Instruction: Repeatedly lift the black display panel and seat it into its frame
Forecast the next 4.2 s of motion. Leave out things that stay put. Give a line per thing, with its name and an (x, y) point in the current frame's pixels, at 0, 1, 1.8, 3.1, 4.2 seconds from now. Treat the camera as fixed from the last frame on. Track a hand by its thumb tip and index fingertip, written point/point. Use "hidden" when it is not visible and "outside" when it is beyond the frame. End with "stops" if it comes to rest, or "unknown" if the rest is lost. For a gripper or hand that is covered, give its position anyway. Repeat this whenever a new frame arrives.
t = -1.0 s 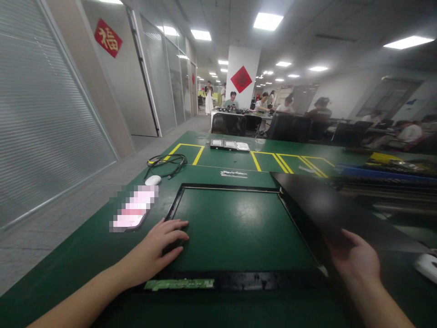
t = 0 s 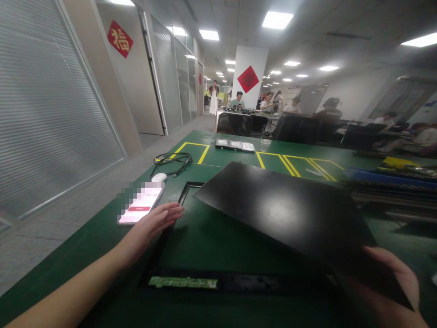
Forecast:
black display panel: (290, 214) (224, 222) (213, 213) (228, 219) (232, 222)
left hand: (168, 209)/(179, 205) (156, 214)/(156, 214) unknown
right hand: (360, 259)/(369, 253) (320, 247)/(306, 234) (313, 238)/(310, 229) (312, 240)/(308, 241) (310, 241)/(306, 245)

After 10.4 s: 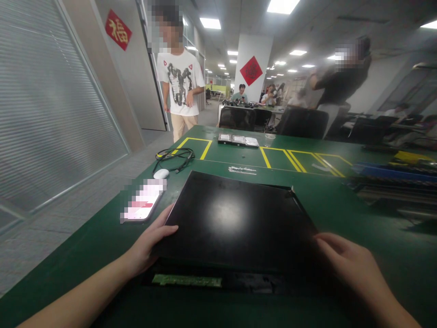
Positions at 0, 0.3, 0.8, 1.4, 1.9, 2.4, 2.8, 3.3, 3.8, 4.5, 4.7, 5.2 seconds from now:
left hand: (178, 222)/(183, 201) (178, 222)/(183, 201) (178, 219)/(183, 200) (178, 219)/(184, 201) (179, 220)/(184, 202) (181, 221)/(184, 202) (183, 223)/(184, 202) (183, 223)/(186, 201) (184, 223)/(187, 200) (178, 212)/(184, 199) stops

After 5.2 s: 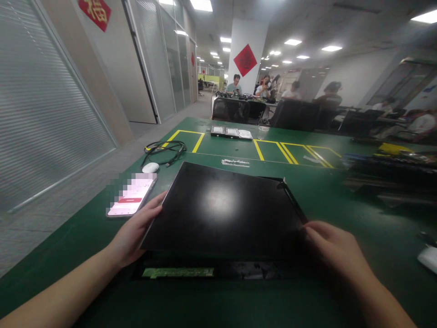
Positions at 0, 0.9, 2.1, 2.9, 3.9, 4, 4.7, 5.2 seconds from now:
black display panel: (227, 209) (226, 210) (229, 213) (232, 215) stops
left hand: (167, 203)/(173, 190) (167, 206)/(171, 192) (170, 207)/(173, 196) (173, 214)/(176, 206) (173, 218)/(174, 208) (173, 220)/(173, 205) (161, 259)/(182, 230) (161, 257)/(185, 243)
right hand: (305, 227)/(302, 231) (305, 227)/(302, 231) (307, 227)/(304, 230) (307, 228)/(305, 230) (308, 227)/(307, 229) (308, 227)/(307, 230) (307, 227)/(305, 227) (300, 233)/(293, 229)

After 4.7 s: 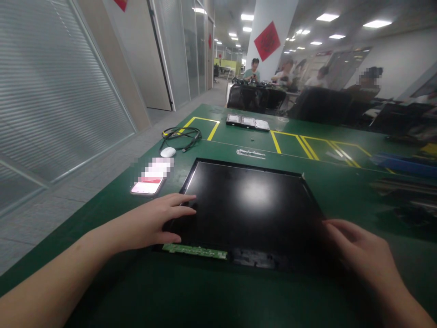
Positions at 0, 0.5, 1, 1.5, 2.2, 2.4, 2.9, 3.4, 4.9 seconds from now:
left hand: (177, 237)/(197, 214) (178, 235)/(200, 226) (184, 210)/(189, 198) (180, 206)/(187, 194) (178, 205)/(188, 193) (178, 206)/(187, 193) (178, 205)/(185, 193) (180, 203)/(183, 187) (189, 198)/(185, 180)
right hand: (326, 226)/(322, 226) (317, 231)/(309, 226) (323, 227)/(318, 221) (323, 228)/(318, 221) (326, 228)/(319, 221) (329, 230)/(318, 221) (332, 231)/(319, 221) (327, 231)/(318, 220) (322, 227)/(317, 220)

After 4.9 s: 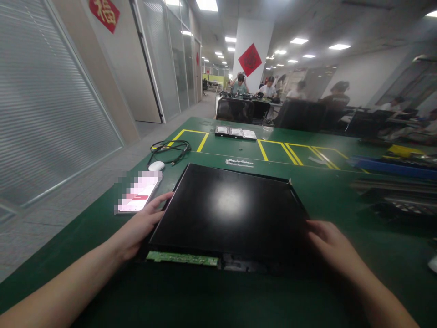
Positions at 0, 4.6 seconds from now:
black display panel: (232, 210) (349, 207)
left hand: (178, 212)/(174, 194) (182, 231)/(188, 210)
right hand: (310, 230)/(306, 223) (358, 231)/(369, 228)

